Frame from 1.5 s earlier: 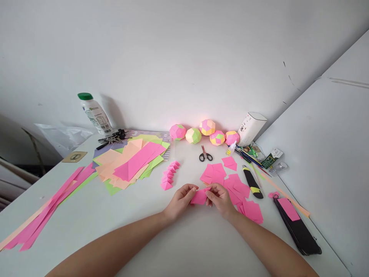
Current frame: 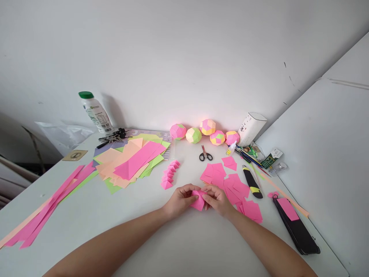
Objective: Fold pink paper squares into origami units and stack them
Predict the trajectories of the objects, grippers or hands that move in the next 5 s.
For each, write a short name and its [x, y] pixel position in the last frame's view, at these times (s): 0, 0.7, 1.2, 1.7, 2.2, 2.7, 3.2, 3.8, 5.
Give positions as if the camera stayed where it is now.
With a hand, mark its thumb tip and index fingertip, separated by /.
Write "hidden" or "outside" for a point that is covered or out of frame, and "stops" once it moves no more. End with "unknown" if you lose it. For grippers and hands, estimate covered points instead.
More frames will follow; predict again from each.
left hand: [200, 196]/[202, 191] [200, 196]/[201, 191] [200, 196]/[200, 192] [200, 196]/[201, 192] [201, 195]/[199, 199] [200, 195]/[198, 199] [201, 196]/[194, 201] [198, 191]/[196, 196] [201, 196]/[201, 191]
right hand: [203, 195]/[201, 192] [202, 197]/[200, 194] [202, 198]/[199, 196] [201, 199]/[198, 197] [201, 197]/[199, 198] [201, 197]/[200, 201] [203, 197]/[204, 201] [203, 195]/[205, 199] [204, 195]/[202, 190]

